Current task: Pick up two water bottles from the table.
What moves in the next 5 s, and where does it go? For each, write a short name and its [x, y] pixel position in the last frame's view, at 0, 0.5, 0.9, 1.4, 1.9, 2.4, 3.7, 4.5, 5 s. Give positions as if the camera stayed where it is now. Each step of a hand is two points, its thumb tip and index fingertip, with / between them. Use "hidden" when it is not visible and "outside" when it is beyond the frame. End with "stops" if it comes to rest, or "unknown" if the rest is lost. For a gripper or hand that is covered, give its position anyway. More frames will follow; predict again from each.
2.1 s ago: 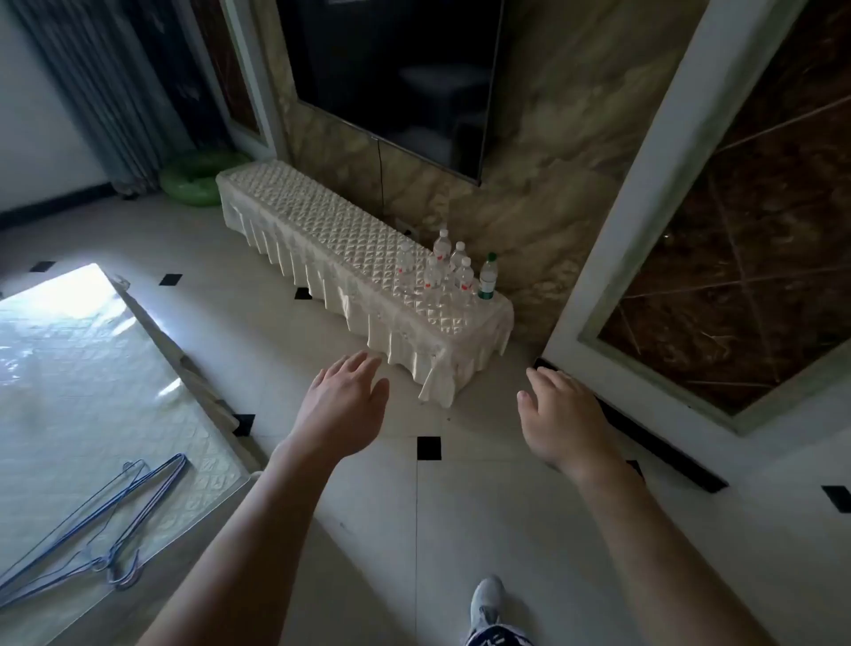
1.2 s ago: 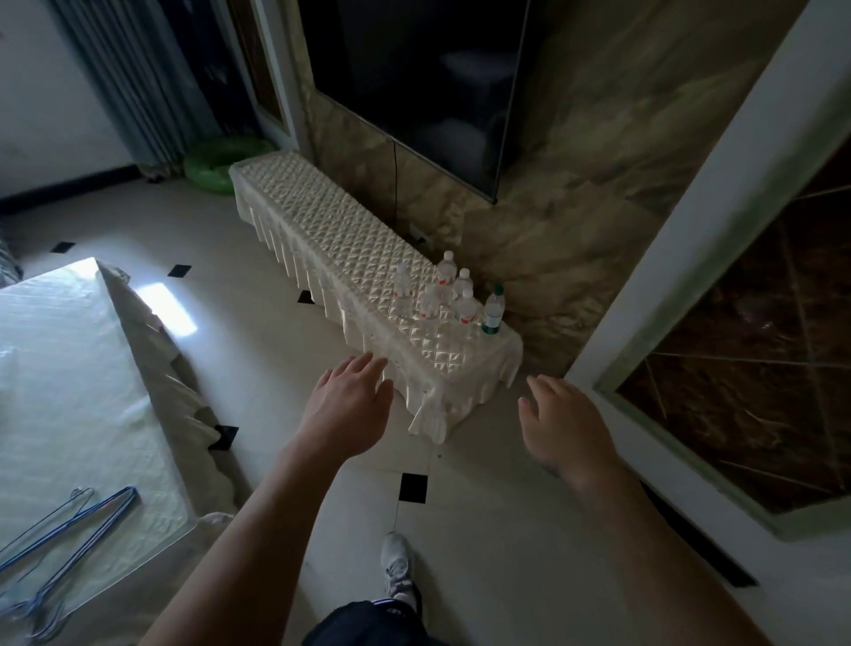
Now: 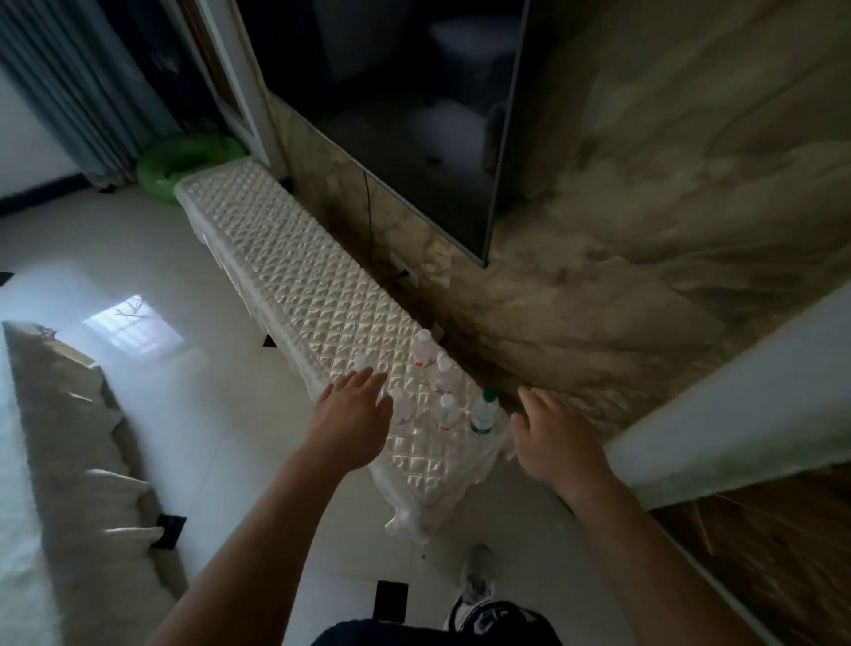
green-capped water bottle: [484, 412] [484, 412] [484, 412] [484, 412] [487, 409] [496, 395] [468, 280] [155, 284] [49, 259]
white-capped clear water bottle: [447, 413] [447, 413] [447, 413] [447, 413] [448, 411] [447, 399] [366, 289] [22, 334] outside
left hand: [391, 393]/[386, 367] [401, 367]/[396, 349] [435, 389]/[424, 360] [454, 415]/[440, 385] [456, 418]/[444, 388] [455, 407]/[445, 373] [395, 303]/[368, 260] [27, 335]/outside outside
right hand: [515, 407]/[520, 381] [495, 370]/[501, 354] [484, 379]/[503, 360] [477, 403]/[499, 381] [472, 409]/[488, 393] [483, 393]/[497, 380] [456, 288]/[467, 248] [117, 300]/[127, 253] [6, 266]/[24, 228]

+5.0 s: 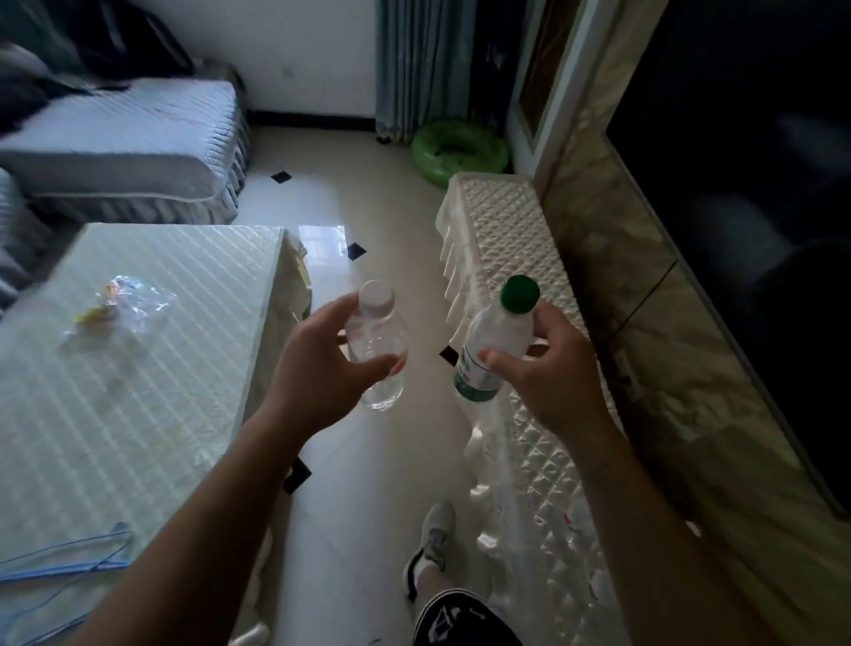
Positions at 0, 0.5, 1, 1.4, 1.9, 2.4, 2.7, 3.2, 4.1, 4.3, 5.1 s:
green-capped water bottle: [495, 341] [494, 192] [443, 120] [408, 77] [406, 38] [393, 9] outside outside outside outside outside
white-capped clear water bottle: [378, 345] [412, 194] [375, 111] [347, 59] [358, 22] outside outside outside outside outside outside
left hand: [403, 362]/[381, 296] [425, 221]/[409, 176] [390, 141]/[379, 102] [361, 86]/[354, 61] [367, 48]/[359, 27] [359, 20]/outside [338, 3]/outside outside outside outside outside
right hand: [480, 351]/[504, 306] [483, 205]/[498, 176] [435, 133]/[450, 110] [403, 91]/[416, 75] [401, 50]/[410, 38] [391, 21]/[397, 9] [367, 2]/outside outside outside outside outside

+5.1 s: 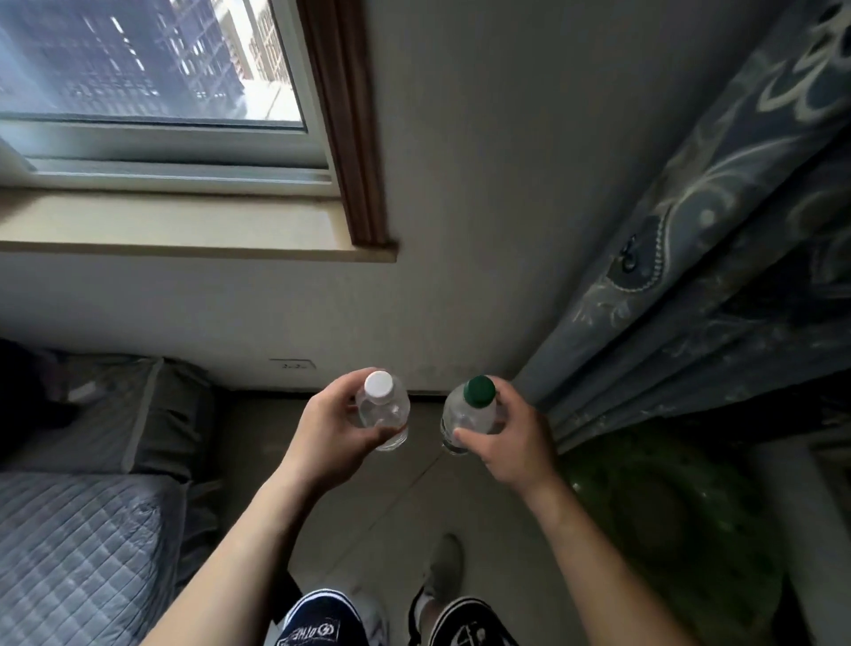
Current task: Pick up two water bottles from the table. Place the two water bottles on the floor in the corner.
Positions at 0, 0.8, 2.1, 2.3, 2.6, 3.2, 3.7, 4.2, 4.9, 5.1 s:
green-capped water bottle: [471, 414] [435, 396] [432, 414] stops
white-capped clear water bottle: [383, 408] [390, 388] [407, 410] stops
left hand: [401, 431]/[390, 380] [394, 401]/[392, 373] [410, 419]/[408, 399] [410, 419]/[408, 400] [409, 422]/[406, 399] [412, 412]/[406, 388] [402, 380]/[400, 367] [395, 336]/[395, 321] [416, 296]/[423, 263] [417, 307]/[429, 271]
right hand: [453, 435]/[468, 390] [423, 399]/[430, 383] [425, 418]/[430, 402] [425, 418]/[433, 401] [425, 418]/[436, 401] [426, 415]/[442, 394] [441, 390]/[450, 386] [451, 355]/[459, 352] [526, 335]/[534, 311] [536, 361]/[550, 330]

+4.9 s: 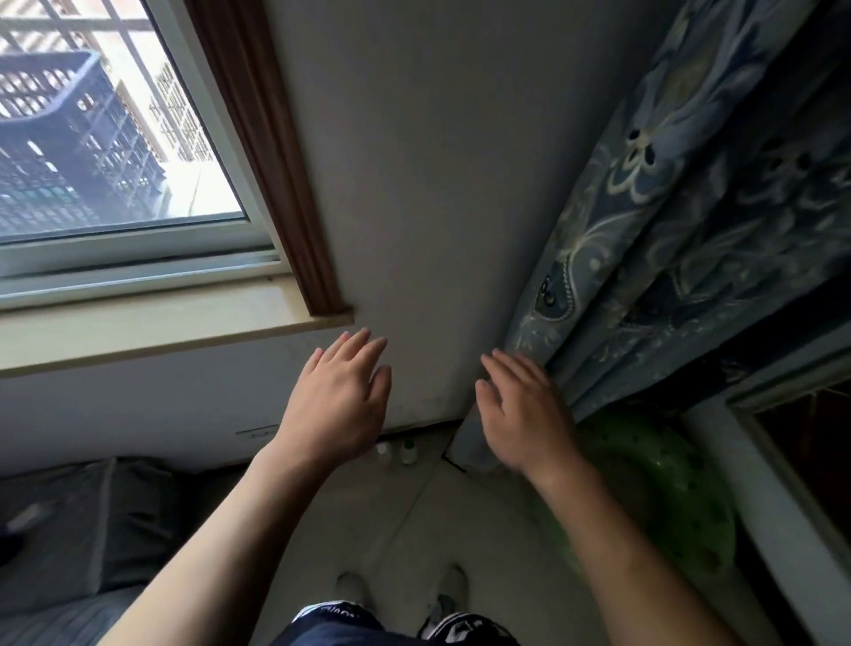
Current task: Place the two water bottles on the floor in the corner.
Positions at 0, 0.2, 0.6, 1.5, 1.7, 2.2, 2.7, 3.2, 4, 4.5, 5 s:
left hand: [386, 364]/[385, 333] [390, 375]/[393, 340] [368, 429]/[385, 385] outside outside outside unknown
right hand: [481, 378]/[484, 353] [494, 400]/[500, 368] [485, 480]/[507, 442] outside outside unknown

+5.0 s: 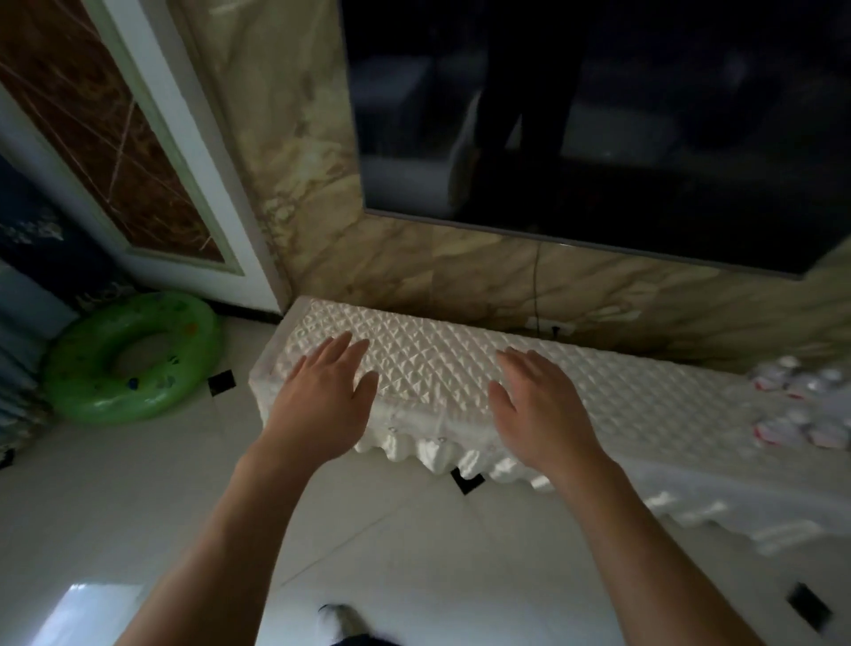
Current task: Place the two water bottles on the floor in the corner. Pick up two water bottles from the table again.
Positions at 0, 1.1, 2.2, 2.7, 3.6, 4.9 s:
left hand: [376, 367]/[368, 331] [773, 340]/[752, 318] outside outside outside outside/[823, 416]
right hand: [491, 380]/[495, 350] outside outside outside outside [826, 394]/[803, 376]

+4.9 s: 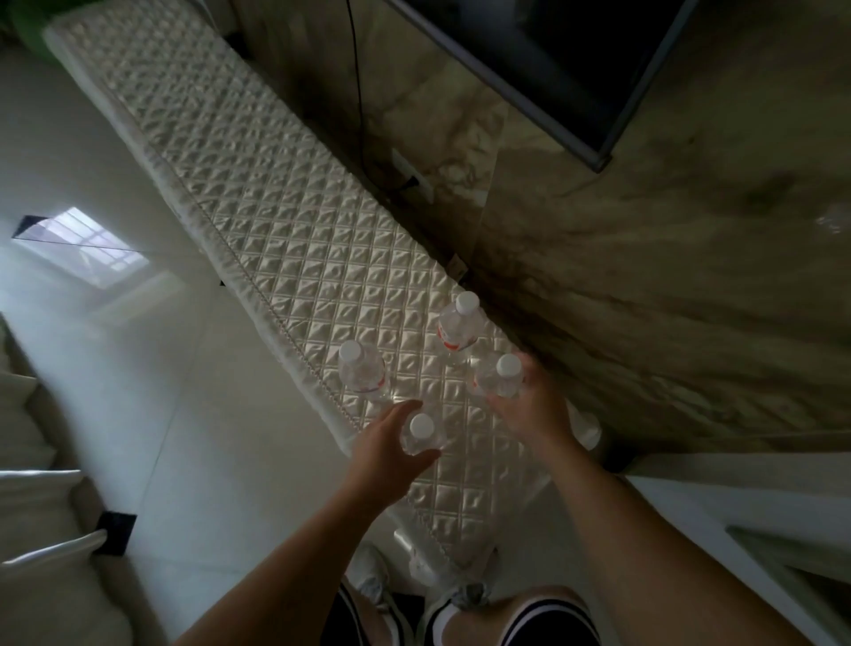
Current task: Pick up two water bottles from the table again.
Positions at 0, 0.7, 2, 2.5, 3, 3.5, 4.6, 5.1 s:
white-capped clear water bottle: [423, 433] [365, 425] hidden hidden hidden hidden outside outside
white-capped clear water bottle: [499, 376] [546, 382] hidden hidden hidden hidden outside outside
left hand: [443, 453]/[420, 398] [396, 470]/[360, 350] unknown
right hand: [472, 385]/[502, 357] [507, 412]/[557, 341] unknown

